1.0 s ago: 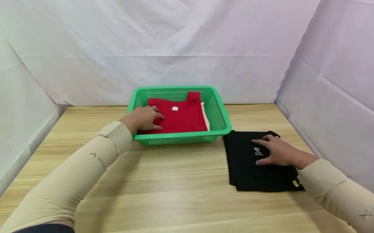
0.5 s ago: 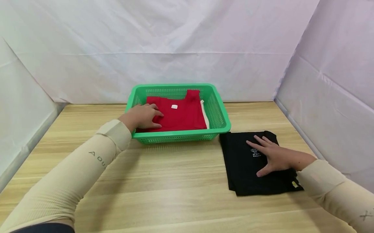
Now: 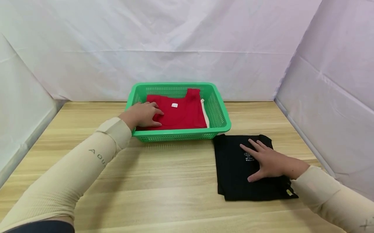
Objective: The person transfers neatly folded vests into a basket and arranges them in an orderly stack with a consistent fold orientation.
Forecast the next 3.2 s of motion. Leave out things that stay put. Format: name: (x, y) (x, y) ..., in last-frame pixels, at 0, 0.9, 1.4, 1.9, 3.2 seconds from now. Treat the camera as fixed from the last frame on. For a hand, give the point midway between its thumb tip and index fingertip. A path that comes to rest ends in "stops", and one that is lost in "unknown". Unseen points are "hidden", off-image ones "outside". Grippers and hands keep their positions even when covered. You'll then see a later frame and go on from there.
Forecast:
folded black vest: (251, 167) (238, 176) (228, 176) (223, 175) (218, 173)
right hand: (245, 163) (229, 171) (220, 170) (216, 169) (213, 166)

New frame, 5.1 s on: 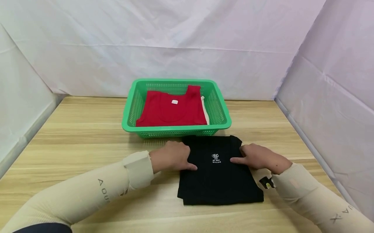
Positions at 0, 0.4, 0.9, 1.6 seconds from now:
folded black vest: (217, 170) (216, 171) (220, 171) (209, 164)
left hand: (189, 168) (192, 168) (197, 165) (175, 156)

